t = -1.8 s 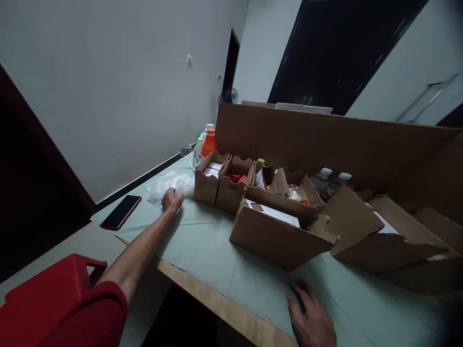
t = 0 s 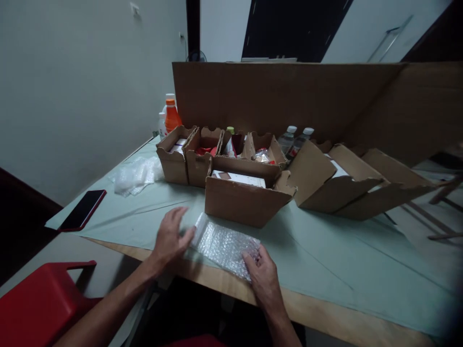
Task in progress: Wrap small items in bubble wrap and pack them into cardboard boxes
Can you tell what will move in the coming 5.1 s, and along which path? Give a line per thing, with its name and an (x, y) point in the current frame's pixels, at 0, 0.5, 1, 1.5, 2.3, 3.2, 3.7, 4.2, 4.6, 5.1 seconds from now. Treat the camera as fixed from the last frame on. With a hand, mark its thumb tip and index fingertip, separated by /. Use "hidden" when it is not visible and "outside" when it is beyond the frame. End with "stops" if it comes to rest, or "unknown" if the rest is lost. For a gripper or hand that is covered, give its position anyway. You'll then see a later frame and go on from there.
long bubble wrap strip: (226, 247) (234, 246) (232, 245) (236, 238) (232, 240) (179, 250) (180, 243) (186, 225) (182, 222) (182, 223)
left hand: (190, 227)/(191, 209) (182, 228)/(186, 213) (171, 217)/(176, 210) (188, 223)/(190, 206) (186, 229)/(184, 217) (181, 192)/(187, 184) (146, 249)/(173, 236) (171, 244)/(176, 224) (169, 258)/(176, 238) (170, 246)/(176, 234)
right hand: (244, 249)/(243, 246) (262, 253)/(262, 254) (275, 257)/(276, 262) (281, 247)/(284, 235) (288, 243)/(285, 234) (195, 300)/(182, 281) (186, 283)/(182, 287) (198, 263)/(196, 248) (193, 254)/(182, 251) (193, 254)/(182, 247)

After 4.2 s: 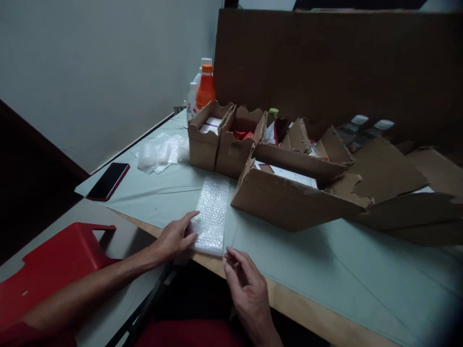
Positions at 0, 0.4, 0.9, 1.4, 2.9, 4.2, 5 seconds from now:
long bubble wrap strip: (211, 217) (209, 214) (208, 215) (212, 221) (220, 238) (392, 227) (329, 195)
left hand: (194, 234)/(199, 213) (194, 249)/(202, 231) (194, 236)/(200, 225) (197, 238)/(204, 226) (200, 248)/(200, 240) (262, 201)/(268, 169) (257, 197)/(242, 166)
right hand: (227, 263)/(225, 246) (219, 251)/(207, 245) (219, 251)/(208, 241) (222, 253)/(216, 243) (226, 246)/(223, 236) (414, 238)/(395, 228) (337, 187)/(328, 188)

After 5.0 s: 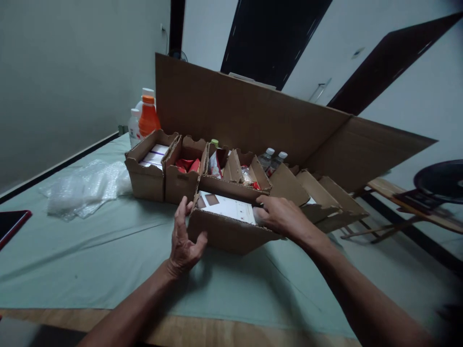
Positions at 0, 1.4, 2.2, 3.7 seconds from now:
long bubble wrap strip: (259, 215) (295, 271) (340, 271) hidden
cardboard box with white carton: (235, 220) (258, 276) (310, 256) (281, 197)
left hand: (204, 229)/(185, 202) (214, 291)/(196, 247) (265, 248)/(251, 222) (267, 258)/(263, 245)
right hand: (262, 208)/(258, 208) (288, 313)/(283, 306) (333, 309)/(337, 287) (266, 232)/(265, 221)

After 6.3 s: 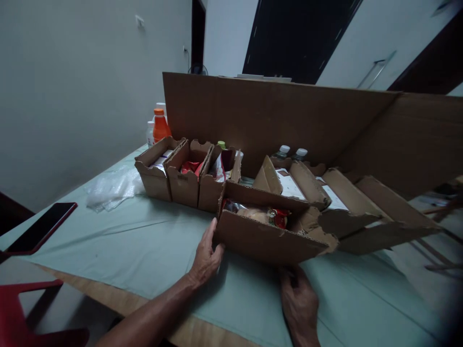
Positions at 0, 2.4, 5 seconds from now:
left hand: (222, 244)/(218, 218) (146, 267)/(145, 272) (104, 176)/(100, 177)
right hand: (283, 267)/(282, 262) (270, 314)/(270, 292) unknown

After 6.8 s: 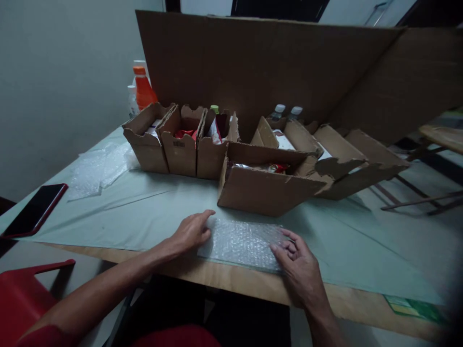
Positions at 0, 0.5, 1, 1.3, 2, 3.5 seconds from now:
bubble wrap sheet: (242, 244) (242, 241) (242, 240) (236, 241) (205, 243) (195, 232)
left hand: (204, 230)/(213, 213) (229, 256)/(232, 225) (201, 227)/(203, 214) (204, 226)/(201, 224) (199, 217)/(212, 202) (185, 244)/(190, 236)
right hand: (272, 240)/(277, 230) (232, 243)/(227, 223) (294, 250)/(291, 239) (266, 231)/(266, 227) (218, 272)/(211, 262) (211, 246)/(205, 239)

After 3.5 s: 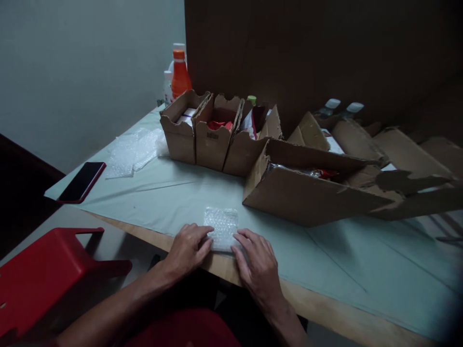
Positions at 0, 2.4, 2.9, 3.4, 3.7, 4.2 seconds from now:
cardboard box with snack packet: (315, 186) (329, 188) (332, 180) (320, 195) (243, 198) (267, 214)
bubble wrap sheet: (221, 228) (413, 184) (344, 197) (351, 205) (284, 213) (307, 231)
left hand: (208, 238)/(214, 231) (284, 198)/(294, 200) (272, 194)/(290, 176) (278, 207)/(271, 179) (214, 205)/(204, 185) (222, 227)/(215, 201)
right hand: (237, 246)/(232, 238) (430, 189)/(406, 184) (413, 207)/(399, 195) (345, 225)/(338, 223) (300, 234)/(292, 211) (321, 256)/(312, 243)

